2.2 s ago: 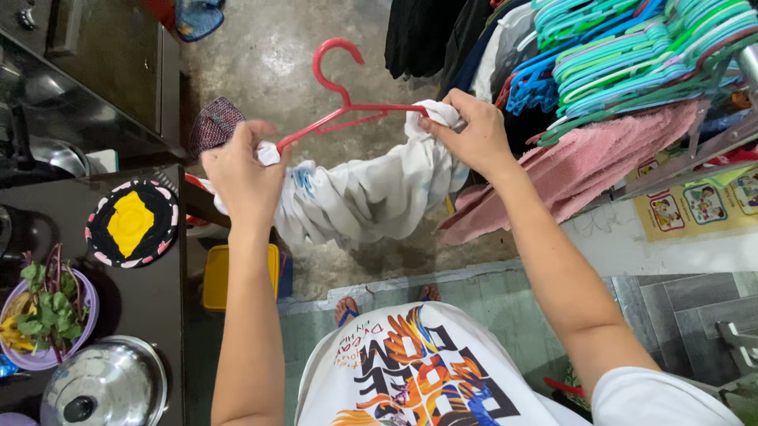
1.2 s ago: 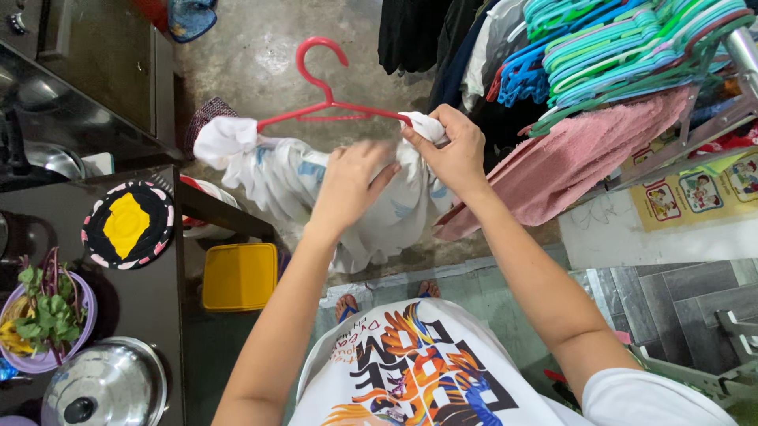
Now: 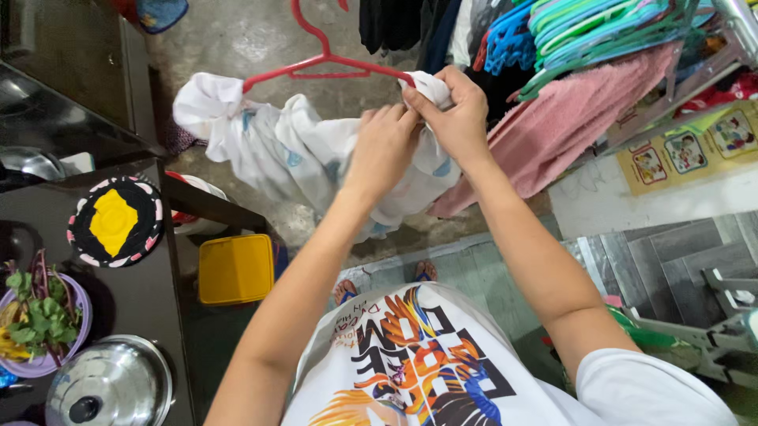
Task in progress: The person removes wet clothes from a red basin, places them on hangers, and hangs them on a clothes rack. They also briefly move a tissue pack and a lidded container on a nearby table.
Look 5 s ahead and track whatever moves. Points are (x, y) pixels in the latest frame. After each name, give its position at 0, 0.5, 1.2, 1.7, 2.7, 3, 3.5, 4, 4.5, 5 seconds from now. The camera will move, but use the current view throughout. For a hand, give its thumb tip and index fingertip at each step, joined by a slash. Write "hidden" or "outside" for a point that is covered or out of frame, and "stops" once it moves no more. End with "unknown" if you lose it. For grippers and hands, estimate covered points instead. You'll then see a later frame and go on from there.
red plastic hanger: (327, 58) (365, 66) (583, 115) (554, 93) outside outside outside hidden hidden hidden
white cloth with blue print: (317, 154) (365, 175) (491, 208) (484, 199) (487, 107) (531, 90) (525, 94) stops
left hand: (420, 131)/(422, 113) (393, 144)/(385, 134) (496, 130)/(478, 141) (483, 120)/(464, 133) (509, 13)/(486, 27) outside (609, 68)/(619, 21) (685, 331)/(708, 313) outside outside
right hand: (408, 90)/(428, 94) (438, 107)/(459, 114) (646, 177)/(715, 170) (608, 85)/(634, 64) (603, 32)/(603, 17) (598, 94)/(607, 80) (565, 169)/(586, 159) (642, 344)/(666, 343) outside outside

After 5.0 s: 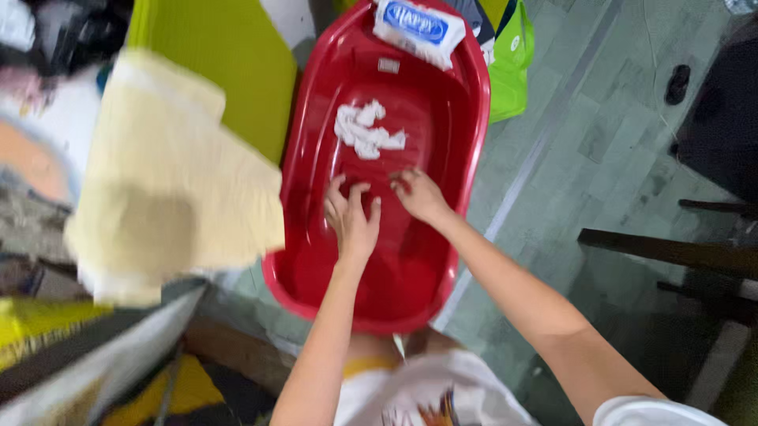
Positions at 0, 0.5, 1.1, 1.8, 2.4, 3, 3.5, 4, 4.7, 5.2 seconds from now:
small white cloth: (367, 130) (364, 127) (374, 178) (403, 321) outside outside outside outside outside outside
left hand: (377, 201)/(366, 187) (349, 181)/(343, 174) (367, 162)/(369, 165) (320, 383)/(310, 384) outside outside outside outside outside outside
right hand: (395, 187)/(394, 177) (372, 162)/(371, 147) (398, 221)/(388, 218) (472, 221)/(467, 206) outside outside outside outside outside outside

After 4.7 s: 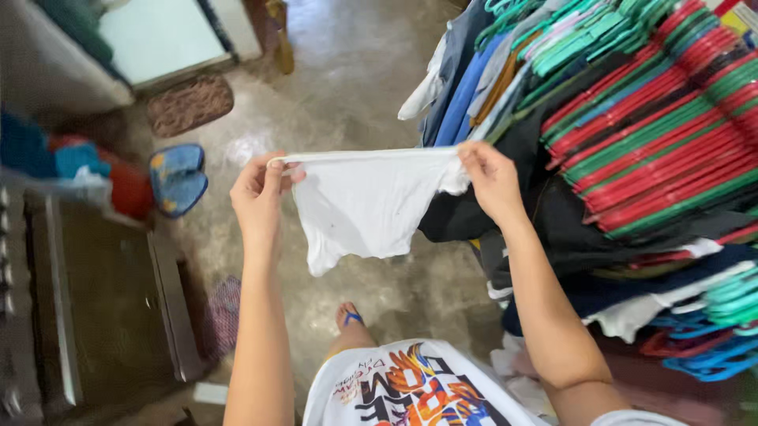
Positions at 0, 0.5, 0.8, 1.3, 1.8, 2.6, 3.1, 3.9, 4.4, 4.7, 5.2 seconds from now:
small white cloth: (365, 201) (368, 83) (350, 5) outside outside outside outside outside outside outside outside
left hand: (276, 158)/(283, 153) (348, 88)/(312, 22) (369, 6)/outside outside outside outside outside outside outside outside outside
right hand: (465, 149)/(460, 146) (421, 61)/(412, 64) outside outside outside outside outside outside outside outside outside

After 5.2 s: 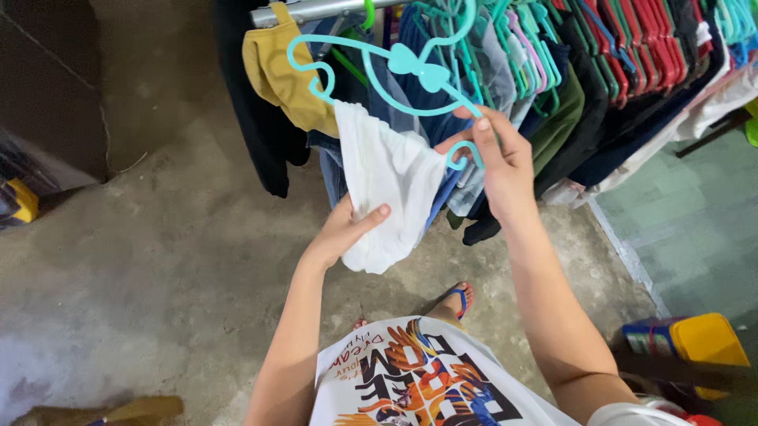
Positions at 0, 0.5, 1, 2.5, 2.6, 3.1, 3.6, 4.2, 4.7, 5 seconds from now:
small white cloth: (385, 189) (302, 198) (279, 238) (306, 236) (312, 235) (299, 234) (325, 223) (327, 216) (340, 213) (325, 211)
teal hanger with bow: (417, 67) (304, 92) (248, 192) (269, 154) (271, 152) (287, 166) (308, 149) (298, 160) stops
left hand: (386, 211)/(380, 192) (310, 210)/(330, 201) (237, 210)/(264, 195) (302, 221)/(305, 227) (296, 220)/(307, 225) (273, 222)/(284, 216) (296, 222)/(298, 212) (304, 187)/(286, 190) (314, 192)/(300, 195) (297, 192)/(273, 184)
right hand: (483, 119)/(458, 115) (365, 128)/(349, 124) (308, 194)/(298, 196) (335, 159)/(317, 163) (337, 162)/(317, 164) (348, 180)/(333, 181) (362, 165)/(346, 166) (361, 172)/(345, 171) (369, 168)/(351, 167) (360, 182)/(344, 187)

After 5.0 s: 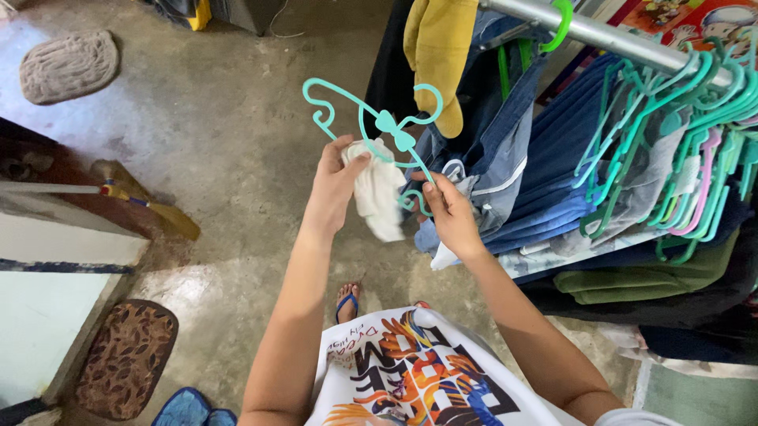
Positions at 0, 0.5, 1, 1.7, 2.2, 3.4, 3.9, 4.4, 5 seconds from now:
small white cloth: (379, 187) (354, 181) (340, 170) (364, 185) (350, 162) (370, 162) (381, 178) (376, 183) (518, 298)
teal hanger with bow: (394, 131) (389, 149) (393, 138) (382, 113) (339, 85) (357, 106) (404, 114) (412, 121) (576, 266)
left hand: (368, 155)/(356, 134) (326, 148)/(323, 138) (299, 125)/(304, 117) (309, 124)/(303, 125) (275, 129)/(270, 135) (284, 123)/(286, 128) (320, 131)/(307, 126) (317, 124)/(314, 107) (508, 176)/(517, 141)
right hand: (426, 185)/(412, 178) (434, 188)/(417, 185) (442, 179)/(425, 170) (466, 158)/(470, 134) (385, 158)/(391, 157) (470, 109)/(492, 87) (475, 132)/(472, 131) (469, 165)/(465, 168) (626, 342)/(612, 332)

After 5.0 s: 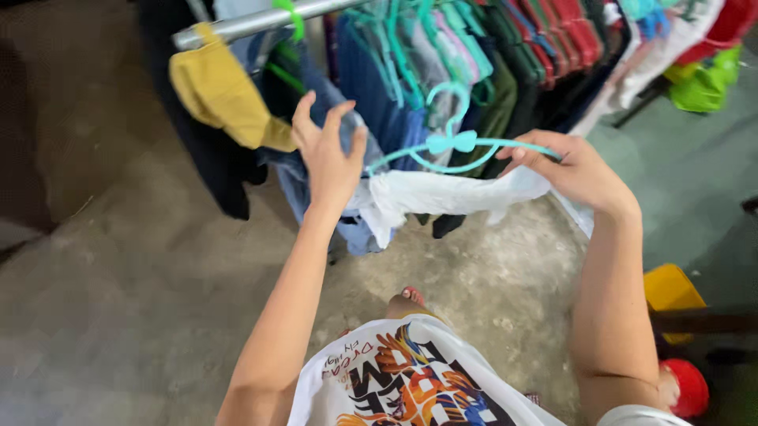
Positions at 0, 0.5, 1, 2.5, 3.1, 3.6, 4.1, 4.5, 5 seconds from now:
small white cloth: (444, 195) (393, 168) (311, 103) hidden hidden hidden hidden hidden hidden
teal hanger with bow: (451, 142) (391, 97) (310, 68) hidden hidden hidden hidden hidden hidden
left hand: (361, 133)/(343, 105) (322, 147)/(305, 94) (315, 151)/(299, 99) outside outside outside outside outside outside
right hand: (515, 153)/(505, 158) (435, 139)/(430, 130) (328, 120)/(333, 90) outside outside outside outside outside outside

